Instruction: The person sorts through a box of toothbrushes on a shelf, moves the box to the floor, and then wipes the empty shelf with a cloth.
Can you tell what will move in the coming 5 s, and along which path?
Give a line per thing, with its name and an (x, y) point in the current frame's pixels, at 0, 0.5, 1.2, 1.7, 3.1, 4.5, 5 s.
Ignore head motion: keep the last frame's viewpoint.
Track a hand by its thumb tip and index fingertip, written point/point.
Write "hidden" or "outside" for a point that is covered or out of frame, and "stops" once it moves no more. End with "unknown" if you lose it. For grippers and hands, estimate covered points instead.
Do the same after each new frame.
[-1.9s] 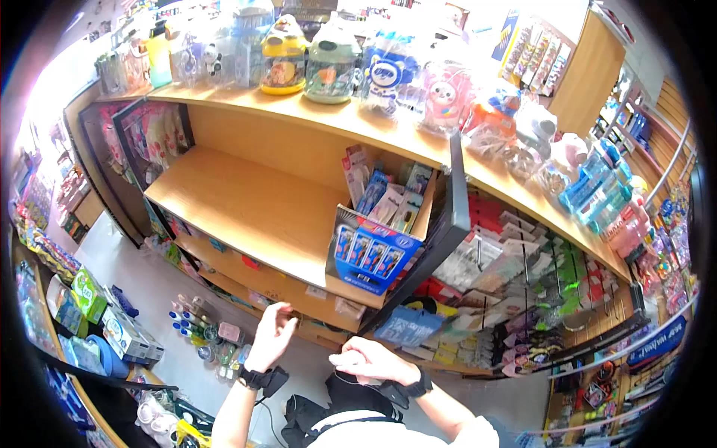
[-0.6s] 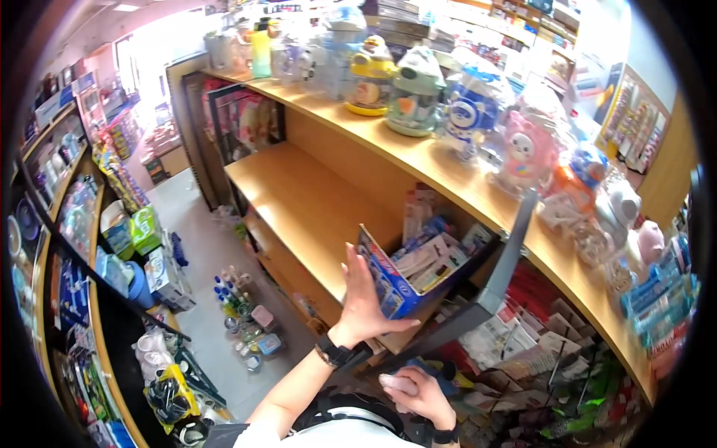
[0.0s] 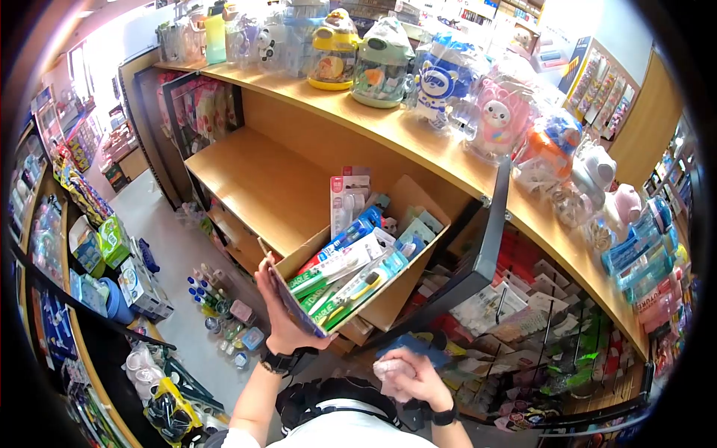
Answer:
cardboard toothbrush box with blue front: (356, 263) (345, 260) (386, 258) (390, 254) (386, 260) stops
pink cloth: (393, 375) (383, 372) (381, 355) (386, 352) (529, 199) stops
pink-topped twin toothbrush packs: (350, 199) (322, 203) (336, 212) (338, 217) (354, 222) (376, 233) (363, 239)
blue Oral-B twin toothbrush pack: (350, 236) (322, 241) (355, 247) (353, 239) (332, 218) (328, 242) hidden
left hand: (337, 337)/(254, 270) (339, 338)/(255, 284) (339, 342)/(323, 319) (337, 219)/(323, 175) (342, 216)/(342, 172) (348, 236)/(372, 184) (331, 245)/(362, 190)
right hand: (389, 374)/(385, 363) (367, 359)/(368, 339) (367, 358)/(411, 301) (369, 346)/(402, 310) (361, 195)/(356, 188) (343, 247)/(345, 240) (363, 230)/(363, 217)

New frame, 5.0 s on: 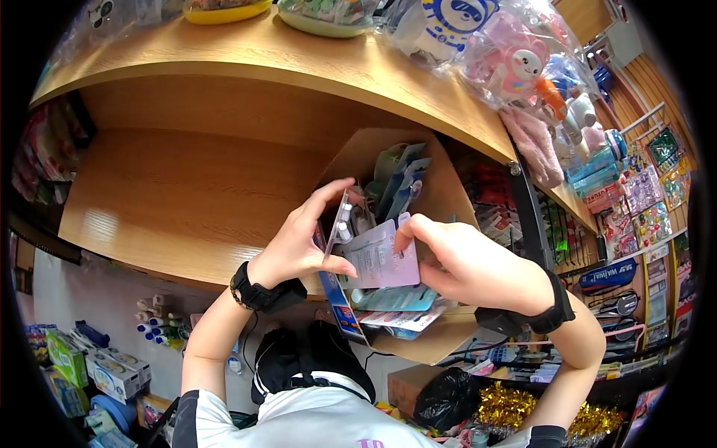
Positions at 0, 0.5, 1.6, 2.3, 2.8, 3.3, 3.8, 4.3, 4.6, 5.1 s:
pink-topped twin toothbrush packs: (344, 224) (331, 239) (323, 247) (346, 226) (384, 214) (406, 224) (431, 249) (406, 233) (441, 209) (441, 209)
pale teal toothbrush pack: (394, 298) (394, 298) hidden (385, 305) (405, 311) (421, 322) (432, 335) (435, 338) (434, 338) (419, 327)
left hand: (357, 283)/(352, 181) (352, 258)/(328, 191) (343, 264)/(307, 204) (357, 263)/(344, 154) (359, 232)/(379, 164) (365, 201)/(372, 136) (387, 202)/(394, 181) (374, 172)/(380, 147) (385, 185)/(393, 169) (420, 330)/(413, 295)
right hand: (419, 264)/(405, 243) (406, 249)/(392, 220) (367, 223)/(358, 216) (430, 333)/(402, 311) (454, 336)/(431, 319) (454, 337)/(441, 324) (452, 339)/(443, 327) (450, 339)/(440, 326) (450, 333)/(447, 321) (434, 315)/(434, 298)

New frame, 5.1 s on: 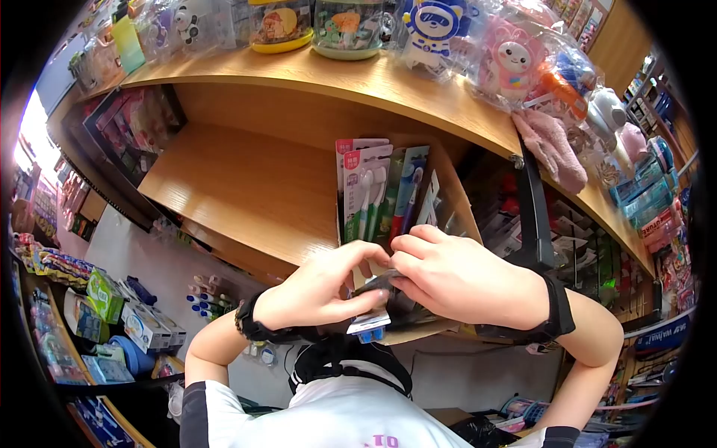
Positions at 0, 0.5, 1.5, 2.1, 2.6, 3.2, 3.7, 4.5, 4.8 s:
blue Oral-B twin toothbrush pack: (372, 333) (372, 333) (368, 311) (363, 231) (366, 222) stops
pale teal toothbrush pack: (375, 286) (356, 219) (366, 169) stops
white and green Darlie toothbrush pack: hidden hidden hidden hidden hidden hidden (420, 290) (381, 315) (389, 302)
left hand: (384, 297)/(385, 261) (335, 219)/(336, 211) (364, 309)/(367, 296) (355, 186)/(357, 170) (366, 200)/(368, 194) (369, 222)/(363, 192) (398, 288)/(403, 232) (359, 325)/(363, 318) (364, 328)/(375, 321)
right hand: (404, 288)/(408, 272) (428, 283)/(428, 269) (451, 288)/(414, 260) (441, 286)/(416, 248) (438, 283)/(416, 240) (440, 285)/(418, 245) (434, 290)/(416, 239) (451, 281)/(420, 255) (450, 282)/(430, 259)

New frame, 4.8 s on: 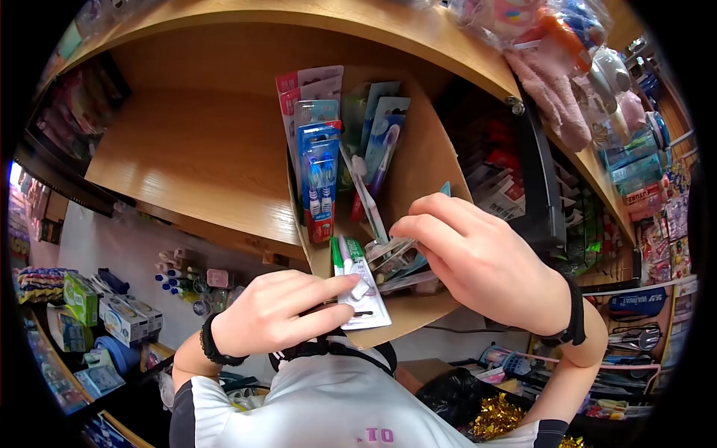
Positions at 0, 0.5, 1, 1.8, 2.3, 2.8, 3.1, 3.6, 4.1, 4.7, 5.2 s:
white and green Darlie toothbrush pack: (357, 282) (359, 277) (339, 230) (320, 231) (314, 212) (299, 208) (286, 187) stops
lime and grey toothbrush pack: hidden hidden (384, 267) (389, 266) (373, 268) (344, 263) (362, 246) (319, 237) (317, 231) (316, 234) (340, 274)
white cartoon-print toothbrush pack: hidden (403, 238) (333, 163) stops
teal pack with yellow-black toothbrush: hidden hidden hidden (407, 240) (382, 216) (340, 200) (340, 200) (355, 221) (378, 226) (395, 217) (403, 231)
left hand: (330, 317)/(343, 309) (341, 315)/(361, 305) (318, 245)/(322, 225) (319, 234)/(308, 191) (290, 182)/(279, 155) (282, 223)/(285, 207) (299, 242)/(302, 220) (293, 228)/(290, 224) (292, 220)/(287, 217) (285, 201)/(246, 137) (281, 146)/(295, 85)
right hand: (436, 257)/(409, 229) (420, 259)/(418, 243) (433, 259)/(428, 237) (437, 266)/(402, 229) (409, 278)/(403, 254) (337, 248)/(350, 236) (390, 229)/(386, 216) (369, 161)/(358, 157) (368, 192)/(368, 167) (393, 182)/(378, 163) (404, 192)/(402, 184)

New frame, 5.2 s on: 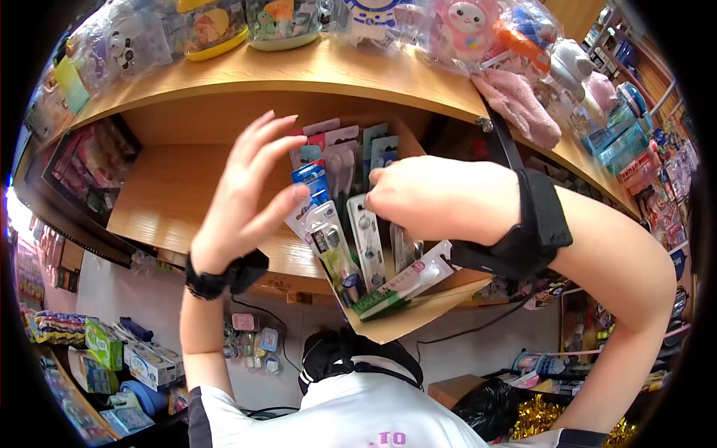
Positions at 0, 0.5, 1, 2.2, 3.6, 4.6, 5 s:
lime and grey toothbrush pack: (335, 253) (335, 253) (335, 253) (335, 253) (335, 253) (335, 253) (352, 258)
white cartoon-print toothbrush pack: (367, 241) (375, 264) (378, 277) hidden hidden hidden hidden
teal pack with yellow-black toothbrush: (406, 246) (413, 255) (432, 275) stops
beige pack with charcoal toothbrushes: hidden hidden hidden hidden (366, 203) (373, 203) (382, 205)
left hand: (300, 192)/(304, 143) (337, 230)/(341, 218) (366, 269)/(366, 254) (343, 237)/(338, 224) (327, 180)/(358, 166) (320, 155)/(352, 134) (335, 226)/(350, 191)
right hand: (402, 215)/(400, 210) (433, 229)/(425, 223) (445, 268)/(450, 255) (455, 263)/(442, 251) (451, 268)/(443, 249) (446, 268)/(435, 245) (449, 256)/(437, 242)

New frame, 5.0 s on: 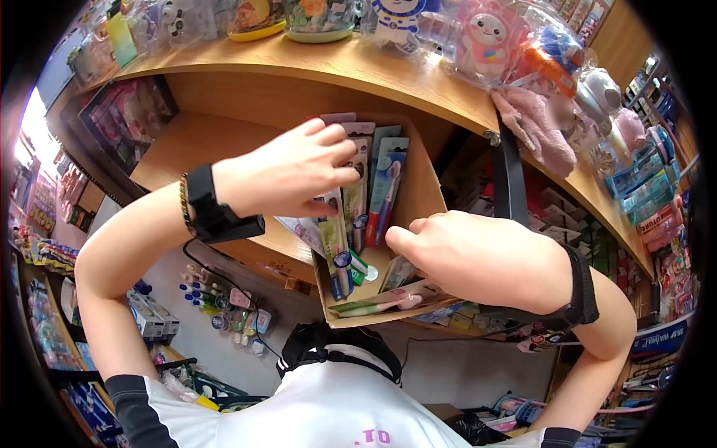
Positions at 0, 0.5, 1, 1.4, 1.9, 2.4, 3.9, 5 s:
white and green Darlie toothbrush pack: (305, 230) (330, 235) (343, 243) (350, 244) (345, 226) (355, 220) hidden hidden
lime and grey toothbrush pack: (335, 244) (332, 250) (330, 250) (338, 249) (328, 229) (339, 227) (315, 231) (306, 221)
teal pack with yellow-black toothbrush: (400, 273) (398, 274) (397, 276) (399, 276) (401, 277) (398, 274) (384, 249) (353, 231)
left hand: (327, 211)/(347, 180) (299, 224)/(324, 192) (305, 230)/(303, 209) (318, 207)/(314, 201) (305, 195)/(314, 188) (337, 193)/(341, 182) (331, 185)/(329, 174) (325, 190)/(335, 164)
right hand: (425, 260)/(417, 244) (421, 259)/(416, 245) (427, 263)/(418, 247) (426, 265)/(420, 249) (425, 265)/(418, 250) (427, 269)/(425, 256) (411, 224)/(405, 212) (362, 165)/(359, 147)

